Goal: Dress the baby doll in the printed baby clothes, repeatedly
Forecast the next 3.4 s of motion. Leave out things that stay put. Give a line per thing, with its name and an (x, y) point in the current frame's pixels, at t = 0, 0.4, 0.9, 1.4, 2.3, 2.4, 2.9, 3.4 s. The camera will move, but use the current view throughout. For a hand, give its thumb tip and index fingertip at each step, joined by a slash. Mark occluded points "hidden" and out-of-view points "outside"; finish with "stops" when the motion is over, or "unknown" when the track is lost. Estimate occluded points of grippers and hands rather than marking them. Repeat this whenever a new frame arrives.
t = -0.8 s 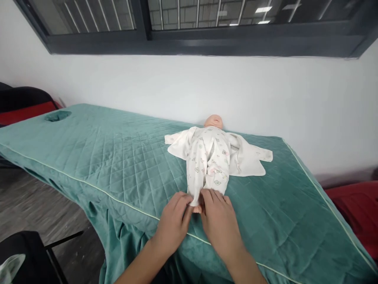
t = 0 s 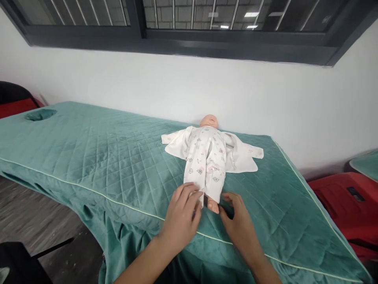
left hand: (197, 202)/(203, 193) (202, 189)/(206, 188) (207, 206)/(209, 205) (196, 213)/(200, 201) (196, 208)/(201, 204) (194, 190)/(198, 185) (200, 126)/(199, 129) (199, 128)/(198, 132)
right hand: (222, 203)/(222, 195) (218, 201)/(215, 199) (230, 212)/(228, 211) (224, 218)/(225, 214) (221, 218)/(222, 212) (227, 204)/(228, 199) (217, 126)/(219, 129) (218, 133)/(220, 137)

